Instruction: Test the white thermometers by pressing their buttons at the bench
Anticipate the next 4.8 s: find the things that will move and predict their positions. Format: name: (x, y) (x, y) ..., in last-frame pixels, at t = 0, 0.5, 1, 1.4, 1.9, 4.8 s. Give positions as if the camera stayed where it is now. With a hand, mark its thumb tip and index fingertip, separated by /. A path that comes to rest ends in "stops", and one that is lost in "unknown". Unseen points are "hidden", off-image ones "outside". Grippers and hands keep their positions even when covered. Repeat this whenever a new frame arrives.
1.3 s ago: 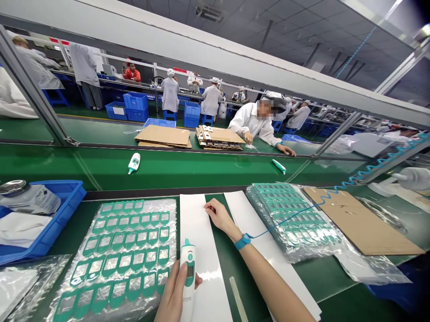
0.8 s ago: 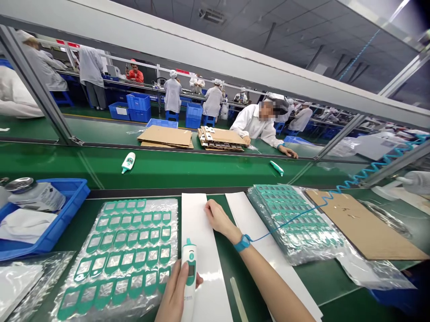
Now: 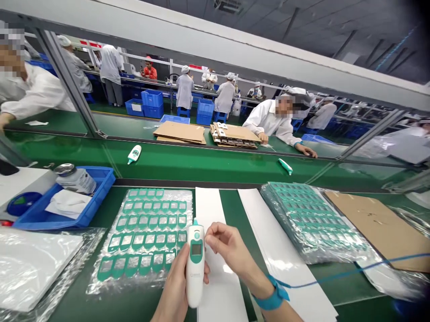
white and teal thermometer: (196, 264) (183, 275) (183, 277) (184, 277) (186, 275) (150, 155)
left hand: (192, 242)/(204, 257) (188, 247)/(198, 259) (195, 257)/(193, 242) (195, 258)/(193, 240) (192, 256)/(186, 245) unknown
right hand: (206, 235)/(209, 240) (192, 247)/(198, 254) (193, 247)/(198, 257) (195, 250)/(198, 259) (195, 251)/(197, 261) (165, 188)/(163, 192)

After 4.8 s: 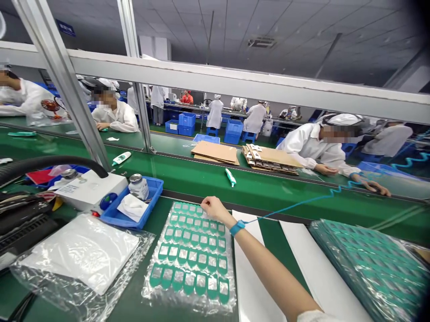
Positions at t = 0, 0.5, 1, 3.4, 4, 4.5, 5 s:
white and teal thermometer: hidden hidden outside hidden hidden (254, 297) (246, 298)
right hand: (204, 205)/(202, 209) (202, 205)/(203, 209) (201, 251)/(208, 255) (250, 222)/(249, 223) (249, 225)/(246, 222) (248, 235)/(250, 237) (231, 275)/(235, 282)

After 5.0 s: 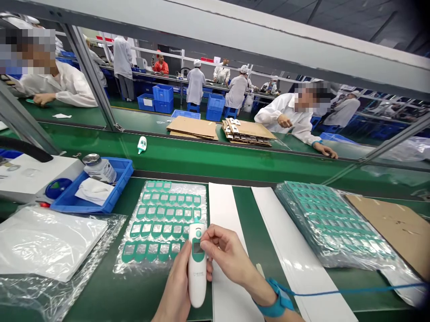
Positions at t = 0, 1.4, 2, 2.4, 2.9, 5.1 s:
white and teal thermometer: (197, 264) (197, 265) (199, 270) (198, 268) (198, 269) (223, 160)
clear plastic film scrap: hidden (251, 192) (251, 192) (251, 192) (251, 192) (312, 251)
left hand: (195, 240)/(207, 255) (203, 245)/(199, 240) (209, 250)/(205, 254) (210, 249)/(206, 257) (210, 249)/(206, 259) unknown
right hand: (199, 240)/(204, 245) (209, 234)/(211, 241) (212, 252)/(208, 257) (213, 254)/(209, 260) (215, 252)/(214, 264) (327, 248)/(330, 253)

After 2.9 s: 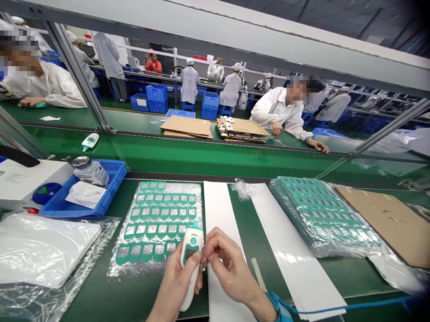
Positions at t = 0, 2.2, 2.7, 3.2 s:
white and teal thermometer: (190, 267) (214, 157) stops
clear plastic film scrap: (243, 189) (304, 243) hidden hidden
right hand: (208, 249)/(208, 261) (317, 239)/(320, 244) outside/(320, 320) outside/(252, 268)

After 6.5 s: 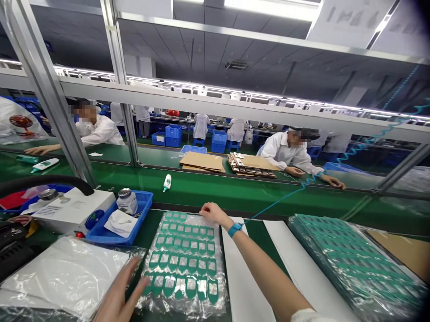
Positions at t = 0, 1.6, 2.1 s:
right hand: (200, 214)/(201, 216) (188, 219)/(191, 221) (204, 218)/(204, 216)

